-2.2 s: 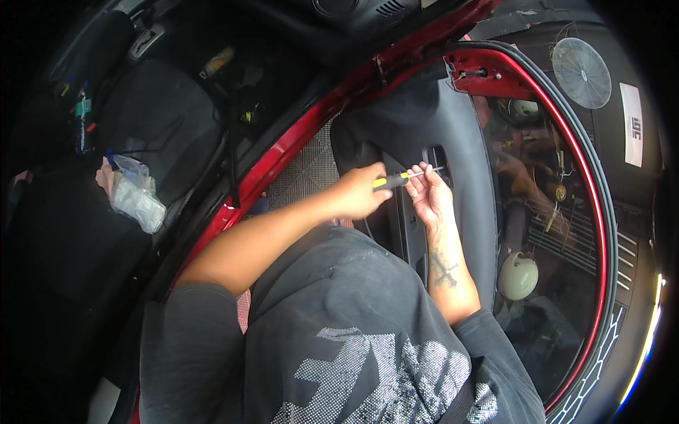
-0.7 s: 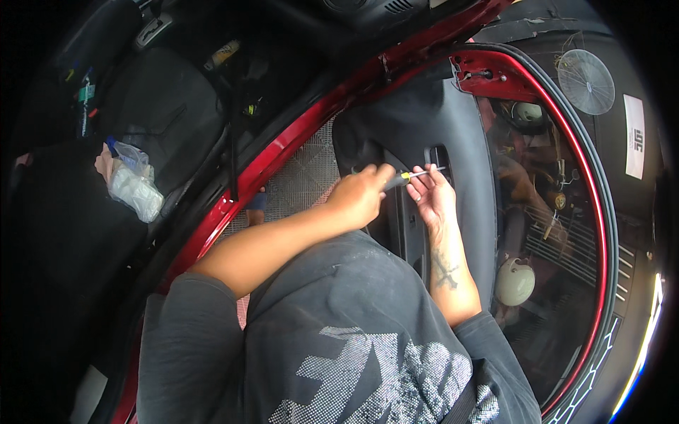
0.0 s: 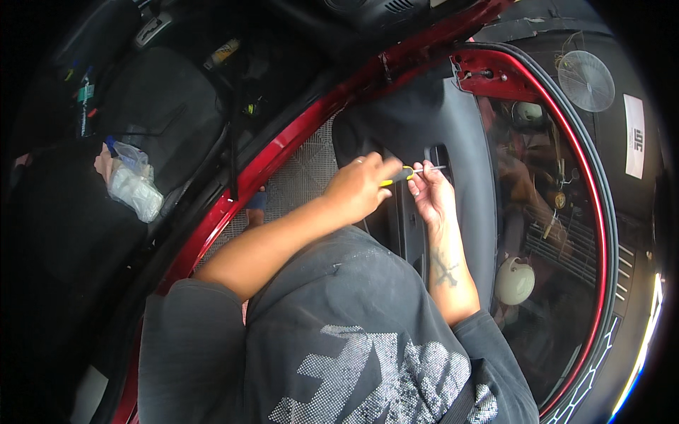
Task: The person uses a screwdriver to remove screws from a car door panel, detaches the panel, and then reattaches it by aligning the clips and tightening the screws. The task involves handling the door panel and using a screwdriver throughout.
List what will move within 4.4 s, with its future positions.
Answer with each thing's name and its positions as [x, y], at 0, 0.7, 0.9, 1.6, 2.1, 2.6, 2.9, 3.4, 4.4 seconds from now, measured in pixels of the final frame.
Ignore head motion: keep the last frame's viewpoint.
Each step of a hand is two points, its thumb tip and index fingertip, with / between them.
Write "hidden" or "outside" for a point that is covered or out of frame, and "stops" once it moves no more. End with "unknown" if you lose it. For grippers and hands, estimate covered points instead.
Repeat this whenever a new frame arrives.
yellow and black screwdriver: [406, 174] [408, 176] [409, 174] [409, 175] [406, 170] [415, 175] [412, 176] [409, 180] [254, 163]
left hand: [394, 185]/[393, 162] [387, 165]/[388, 189] [382, 188]/[392, 173] [392, 193]/[395, 166] [380, 185]/[388, 167] [398, 196]/[406, 180] [405, 178]/[401, 174] [381, 198]/[394, 177] [251, 177]/[245, 173]
right hand: [430, 166]/[424, 164] [429, 167]/[426, 164] [431, 166]/[426, 162] [430, 165]/[426, 163] [432, 164]/[424, 161] [435, 165]/[425, 161] [436, 164]/[424, 160] [404, 237]/[416, 221] [403, 241]/[420, 218]

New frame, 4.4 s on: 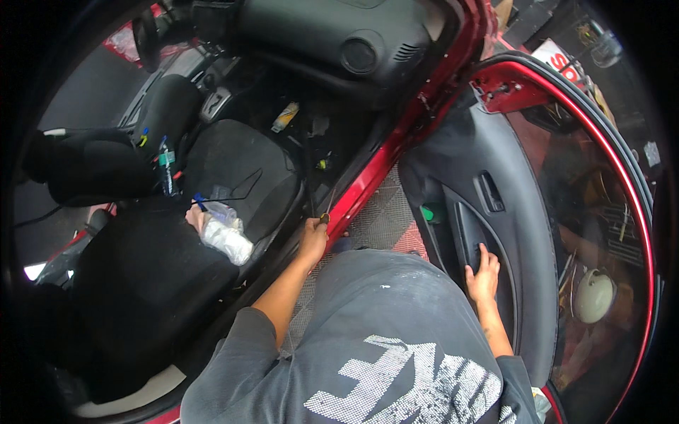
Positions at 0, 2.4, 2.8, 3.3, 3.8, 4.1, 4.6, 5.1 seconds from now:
yellow and black screwdriver: [326, 215] hidden [235, 198] stops
black triangular plastic trim cover: hidden [297, 127] [342, 154] [482, 147] [489, 86] [493, 91] [503, 92] [496, 93]
left hand: [326, 226]/[322, 222] [321, 113]/[303, 113] [317, 171]/[342, 172] [448, 135]/[458, 163] [467, 96]/[468, 105] [474, 103]/[469, 108] [499, 112]/[496, 66] [491, 111]/[493, 73]

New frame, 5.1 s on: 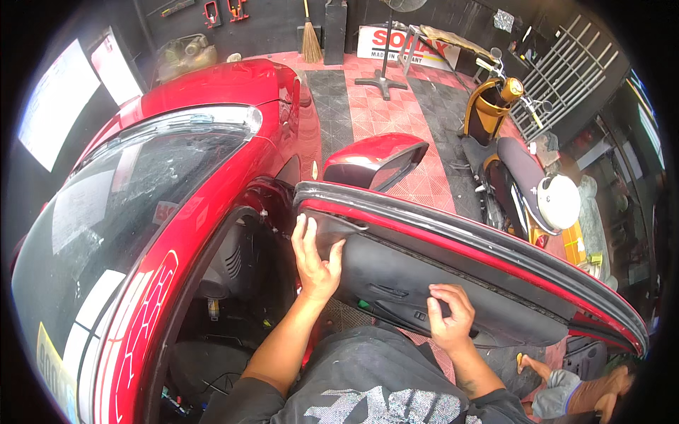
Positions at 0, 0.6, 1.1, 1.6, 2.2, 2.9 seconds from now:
left hand: [339, 242]/[312, 219] [336, 242]/[313, 219] [294, 246]/[284, 225] [328, 247]/[293, 214] [335, 249]/[300, 219] [339, 237]/[308, 185]
right hand: [432, 299]/[436, 293] [375, 274]/[385, 263] [344, 230]/[367, 235] [343, 235]/[360, 215] [336, 233]/[352, 210] [342, 236]/[353, 211]

